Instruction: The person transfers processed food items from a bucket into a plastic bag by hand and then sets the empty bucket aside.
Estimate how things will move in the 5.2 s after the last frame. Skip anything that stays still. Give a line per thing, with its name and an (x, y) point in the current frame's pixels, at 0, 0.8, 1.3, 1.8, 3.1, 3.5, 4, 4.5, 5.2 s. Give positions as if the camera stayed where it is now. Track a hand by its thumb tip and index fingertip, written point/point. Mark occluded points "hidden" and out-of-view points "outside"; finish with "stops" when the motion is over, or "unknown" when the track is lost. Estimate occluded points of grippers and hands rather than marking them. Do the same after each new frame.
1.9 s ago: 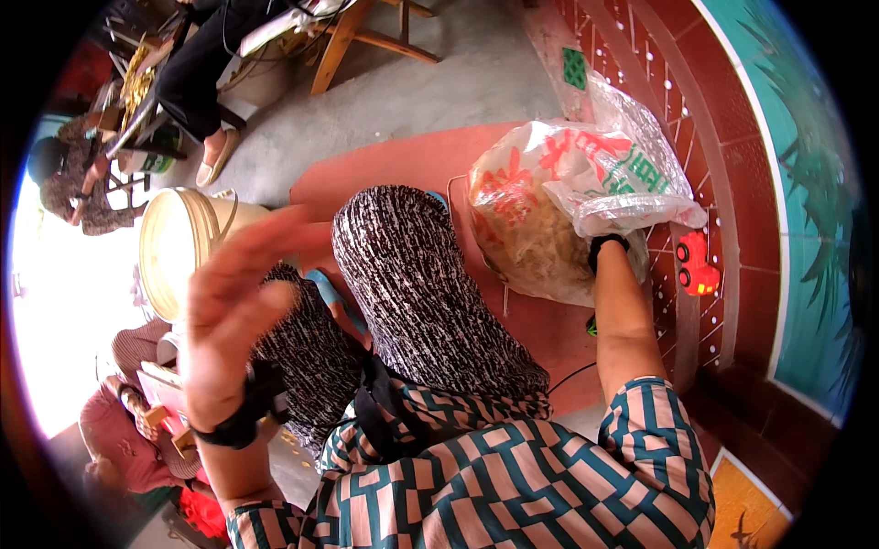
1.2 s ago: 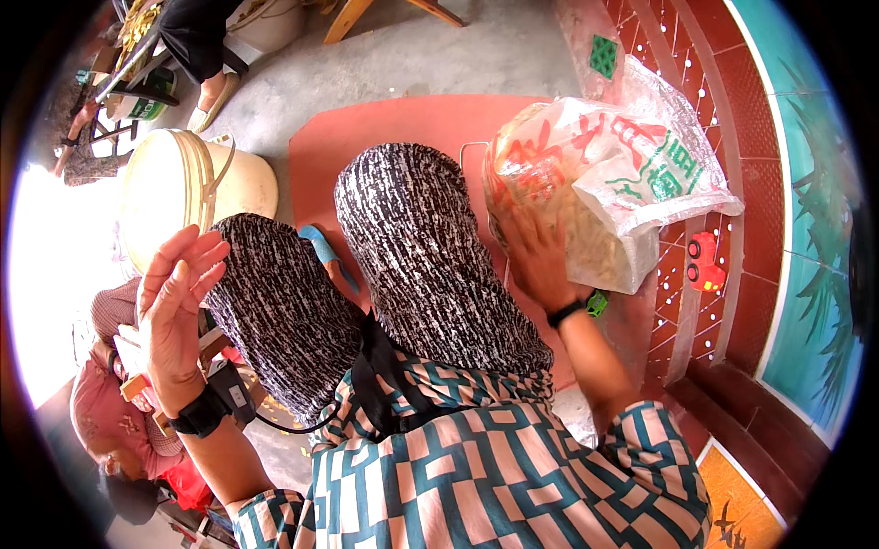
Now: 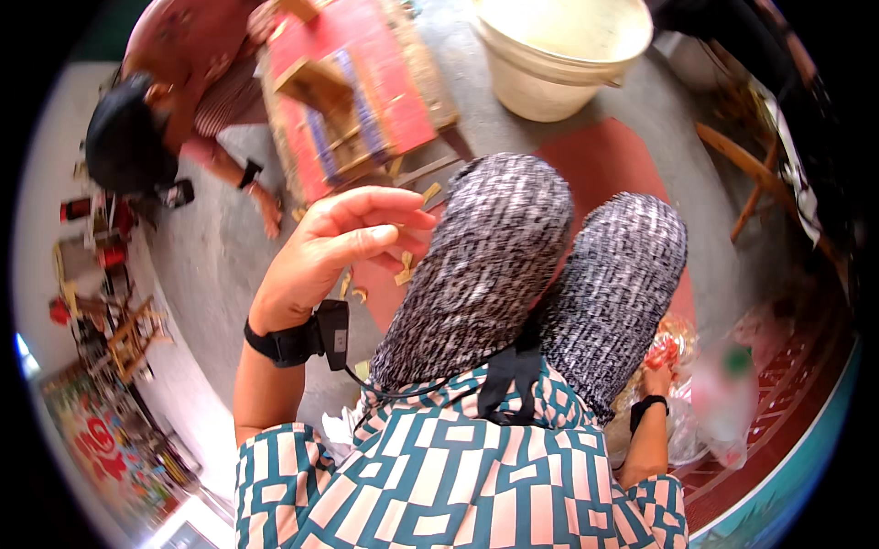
small clear plastic bag: hidden (360, 194) (360, 194) (363, 194) (329, 170) (277, 102) stops
small bunch of yellow food strips: (405, 268) (405, 268) (412, 268) (345, 208) hidden hidden hidden hidden hidden
left hand: (390, 228)/(414, 198) (359, 242)/(365, 239) (441, 280)/(442, 275) (373, 214)/(372, 207) (297, 215)/(301, 206) (316, 241)/(322, 239) (266, 290)/(269, 287) (293, 261)/(297, 257) (320, 283)/(325, 282)
right hand: (645, 368)/(662, 363) (718, 216)/(714, 194) (729, 236)/(717, 211) (746, 260)/(735, 238) (660, 187)/(646, 168) (645, 142)/(646, 111) (617, 122)/(627, 92) (634, 376)/(637, 373) (586, 434)/(585, 425)

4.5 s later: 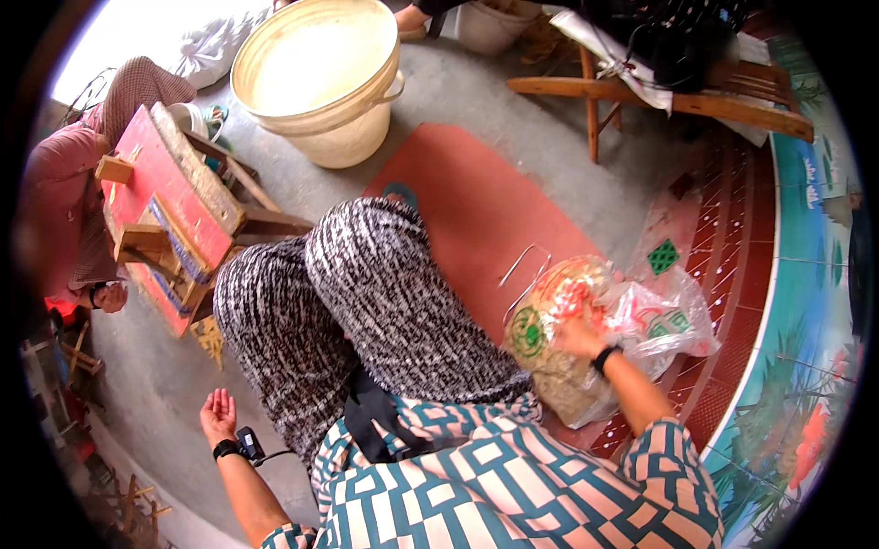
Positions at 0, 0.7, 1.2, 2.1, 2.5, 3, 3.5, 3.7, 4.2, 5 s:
left hand: (207, 396)/(210, 391) (241, 405)/(245, 402) (250, 397)/(253, 393) (261, 395)/(262, 390) (264, 366)/(266, 359) (277, 341)/(279, 335) (288, 351)/(292, 344) (281, 346)/(282, 340) (280, 333)/(282, 326) (257, 333)/(259, 326)
right hand: (550, 342)/(553, 336) (531, 419)/(528, 410) (539, 380)/(540, 370) (471, 295)/(467, 253) (428, 308)/(437, 239) (447, 309)/(456, 232) (441, 317)/(457, 239) (437, 319)/(452, 243) (433, 319)/(444, 241) (420, 326)/(431, 244)

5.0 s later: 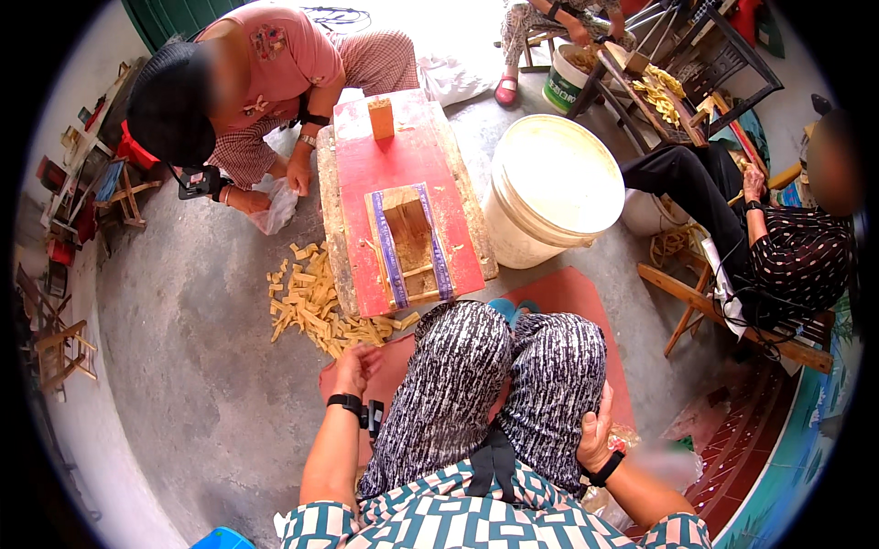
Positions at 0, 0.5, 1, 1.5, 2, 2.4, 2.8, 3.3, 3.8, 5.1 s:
left hand: (360, 345)/(362, 341) (311, 266)/(321, 258) (323, 250)/(337, 246) (324, 248)/(339, 244) (324, 249)/(336, 244) (325, 249)/(334, 244) (324, 248)/(332, 243) stops

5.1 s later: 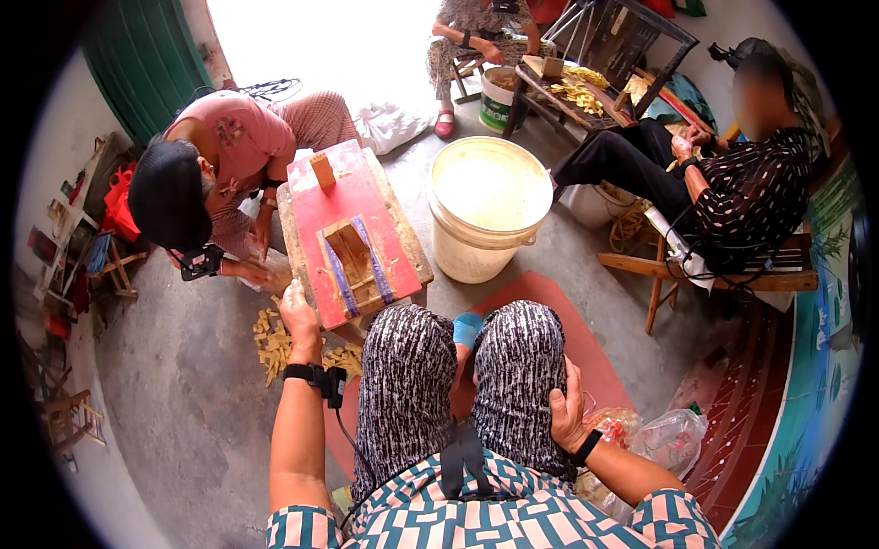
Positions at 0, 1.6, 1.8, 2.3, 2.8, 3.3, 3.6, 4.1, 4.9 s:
left hand: (294, 280)/(304, 281) (302, 282)/(311, 282) (303, 301)/(314, 295) (310, 381)/(312, 377) (366, 401)/(364, 395) (399, 385)/(398, 380) (374, 403)/(374, 399) (363, 410)/(364, 406) (361, 415)/(360, 414)

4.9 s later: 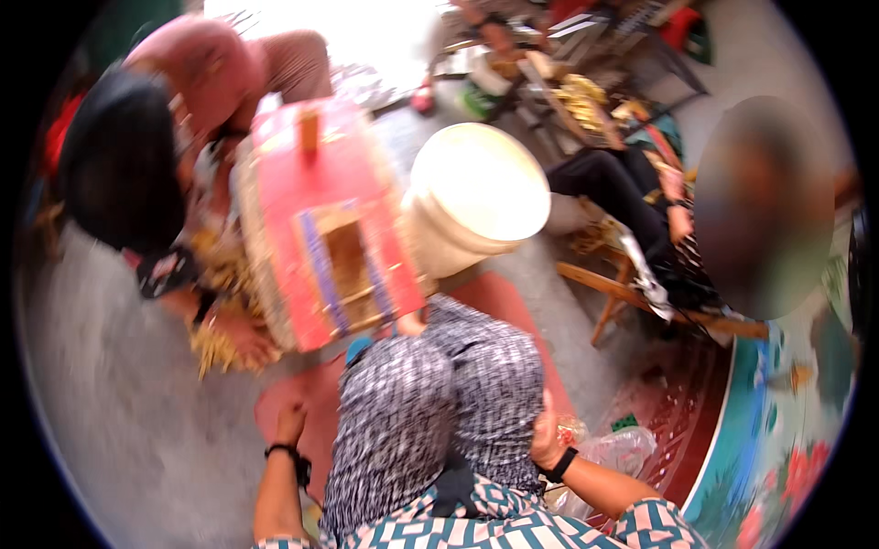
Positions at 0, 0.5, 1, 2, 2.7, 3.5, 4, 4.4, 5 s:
left hand: (304, 409)/(302, 407) (297, 407)/(295, 402) (307, 408)/(300, 399) (270, 435)/(268, 430) (234, 426)/(231, 421) (295, 336)/(301, 325) (329, 317)/(335, 303) (311, 330)/(315, 321) (306, 292)/(309, 273)
right hand: (539, 418)/(545, 383) (532, 415)/(531, 383) (532, 415)/(530, 384) (491, 413)/(498, 370) (524, 396)/(536, 356) (511, 391)/(517, 348) (491, 395)/(506, 352) stops

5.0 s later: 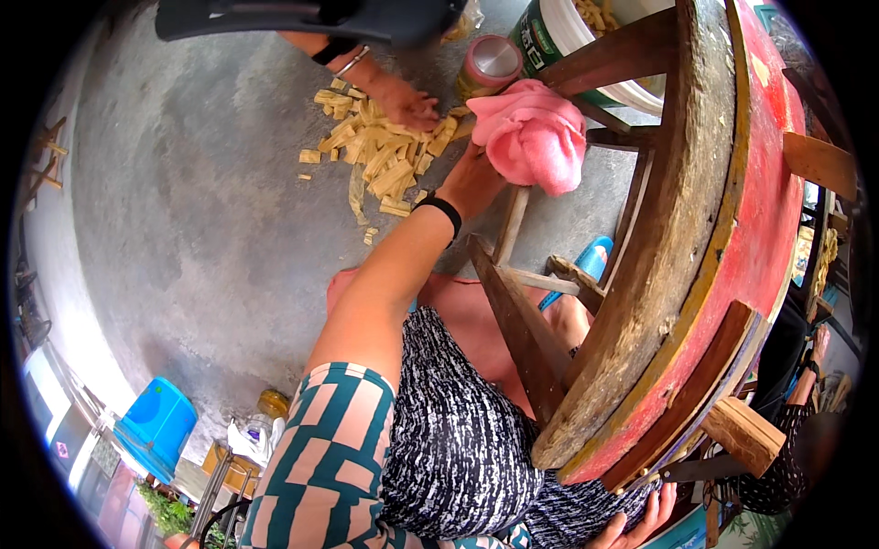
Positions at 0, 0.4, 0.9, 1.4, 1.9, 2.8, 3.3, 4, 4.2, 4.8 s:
short yellow food piece: hidden hidden hidden hidden hidden (444, 170) (444, 170) (444, 161) (399, 147) hidden
left hand: (497, 175)/(516, 157) (454, 154)/(459, 124) (435, 221)/(447, 202) (492, 158)/(506, 130) (490, 149)/(500, 128) (423, 178)/(417, 159) (382, 237)/(380, 238) (447, 176)/(444, 159) (415, 168)/(412, 152) (383, 231)/(383, 220)

